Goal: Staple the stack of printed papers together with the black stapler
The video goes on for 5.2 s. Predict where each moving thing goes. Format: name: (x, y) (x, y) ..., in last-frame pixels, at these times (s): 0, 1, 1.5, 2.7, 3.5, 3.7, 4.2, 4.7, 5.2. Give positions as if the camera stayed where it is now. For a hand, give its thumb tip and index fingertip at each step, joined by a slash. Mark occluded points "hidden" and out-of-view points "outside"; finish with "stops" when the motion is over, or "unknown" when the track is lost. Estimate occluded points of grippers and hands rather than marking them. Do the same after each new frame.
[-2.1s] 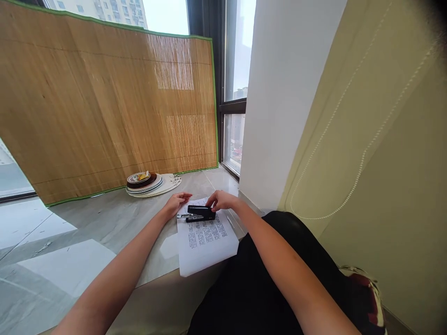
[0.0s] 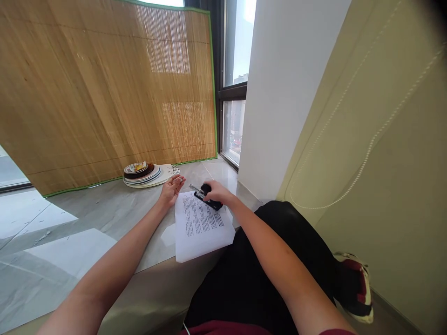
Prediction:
black stapler: (207, 197) (203, 207) (203, 207) (204, 198) (201, 200) (204, 193) (204, 196) (204, 197) (211, 193)
left hand: (181, 177)/(178, 175) (191, 192)/(192, 184) (179, 190)/(180, 190) (185, 180)/(186, 181) (191, 189)/(191, 186) (194, 193)/(194, 191) (198, 201)/(199, 198) (198, 200)/(198, 191) (200, 195)/(200, 194)
right hand: (204, 200)/(202, 193) (190, 193)/(186, 193) (219, 184)/(219, 182) (199, 202)/(197, 198) (200, 206)/(199, 198) (202, 198)/(201, 191) (203, 201)/(203, 195) (203, 204)/(200, 197) (204, 197)/(204, 193)

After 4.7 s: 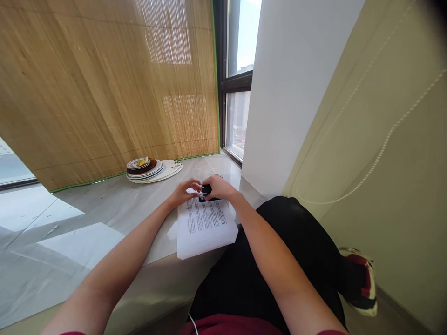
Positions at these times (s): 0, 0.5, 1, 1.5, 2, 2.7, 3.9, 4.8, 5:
black stapler: (207, 193) (214, 189) (231, 186) (229, 185) (223, 187) (222, 188) (221, 188) (226, 187) (221, 189)
left hand: (202, 195)/(201, 186) (204, 191)/(203, 189) (207, 199)/(208, 196) (208, 206)/(215, 197) (207, 207)/(220, 198) stops
right hand: (207, 199)/(204, 192) (207, 192)/(207, 188) (224, 192)/(223, 189) (227, 191)/(226, 187) (219, 193)/(218, 189) (220, 193)/(216, 190) stops

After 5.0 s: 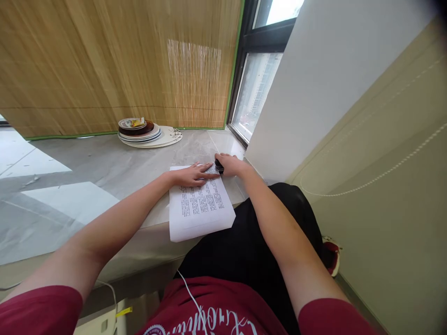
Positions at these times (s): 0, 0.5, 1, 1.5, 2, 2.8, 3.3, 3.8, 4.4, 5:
black stapler: (222, 166) (227, 163) (221, 152) (215, 151) (200, 164) (220, 174) (217, 174) (175, 182) (206, 176) (204, 168)
stack of printed papers: (200, 200) (201, 199) (203, 195) (202, 196) (203, 195) (216, 188) (212, 189) (171, 205) (200, 195) (206, 187)
left hand: (206, 183)/(219, 176) (206, 182)/(217, 170) (208, 179)/(214, 165) (206, 179)/(215, 171) (185, 157)/(190, 155) (178, 150)/(184, 150) (178, 146)/(185, 145) (167, 139)/(172, 140) (192, 161)/(198, 164) (192, 166)/(200, 163)
right hand: (223, 171)/(216, 163) (232, 170)/(230, 162) (224, 158)/(226, 154) (217, 156)/(220, 153) (204, 171)/(206, 165) (221, 180)/(225, 175) (209, 160)/(209, 155) (166, 173)/(156, 176) (202, 163)/(196, 164) (205, 174)/(202, 166)

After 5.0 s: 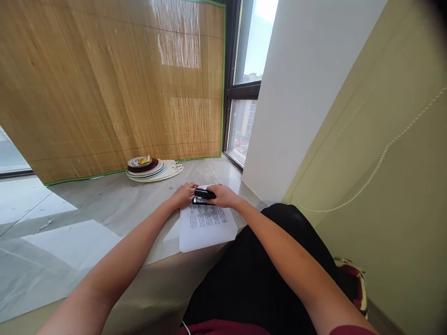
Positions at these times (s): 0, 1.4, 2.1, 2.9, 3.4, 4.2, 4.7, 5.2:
black stapler: (205, 196) (208, 199) (213, 181) (209, 183) (208, 198) (205, 206) stops
left hand: (195, 195)/(202, 192) (187, 183)/(189, 182) (194, 181)/(194, 181) (199, 184)/(200, 185) (194, 177)/(194, 177) (202, 188)/(202, 189) (172, 187)/(174, 187) (191, 180)/(192, 181)
right hand: (207, 202)/(203, 195) (222, 196)/(223, 198) (216, 184)/(214, 182) (215, 184)/(207, 184) (207, 203)/(208, 198) (202, 189)/(203, 190) (230, 185)/(225, 185) (198, 200)/(197, 190)

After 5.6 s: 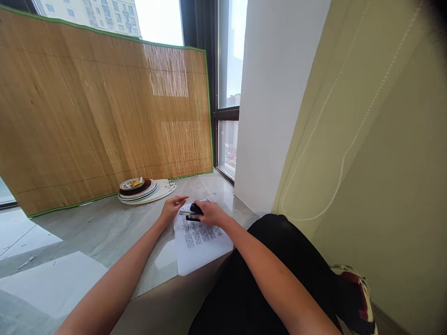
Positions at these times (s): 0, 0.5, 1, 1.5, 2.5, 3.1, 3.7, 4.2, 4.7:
black stapler: (198, 213) (201, 209) (202, 206) (201, 211) (219, 203) (214, 205) stops
stack of printed papers: (201, 235) (201, 235) (201, 235) (201, 235) (194, 241) (195, 244) stops
left hand: (188, 199)/(189, 197) (195, 211)/(196, 209) (194, 209)/(195, 208) (197, 211)/(196, 204) (203, 223)/(210, 213) (203, 226)/(213, 215) stops
right hand: (196, 216)/(196, 209) (204, 212)/(201, 207) (204, 209)/(203, 204) (202, 214)/(196, 209) (218, 207)/(214, 203) (215, 207)/(211, 204) stops

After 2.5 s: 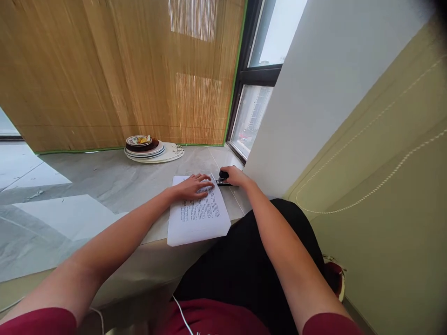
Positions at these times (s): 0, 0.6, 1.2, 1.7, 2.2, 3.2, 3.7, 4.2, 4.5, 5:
left hand: (208, 194)/(215, 186) (207, 197)/(219, 188) (207, 197)/(218, 189) (207, 197)/(218, 190) (207, 197)/(218, 190) (208, 197)/(217, 185) (208, 190)/(212, 185) (200, 180)/(203, 181) (206, 187)/(204, 178) (205, 185)/(204, 179)
right hand: (224, 182)/(221, 177) (222, 181)/(217, 177) (222, 182)/(216, 179) (222, 182)/(216, 180) (222, 184)/(215, 179) (230, 178)/(229, 174) (224, 177)/(224, 173) stops

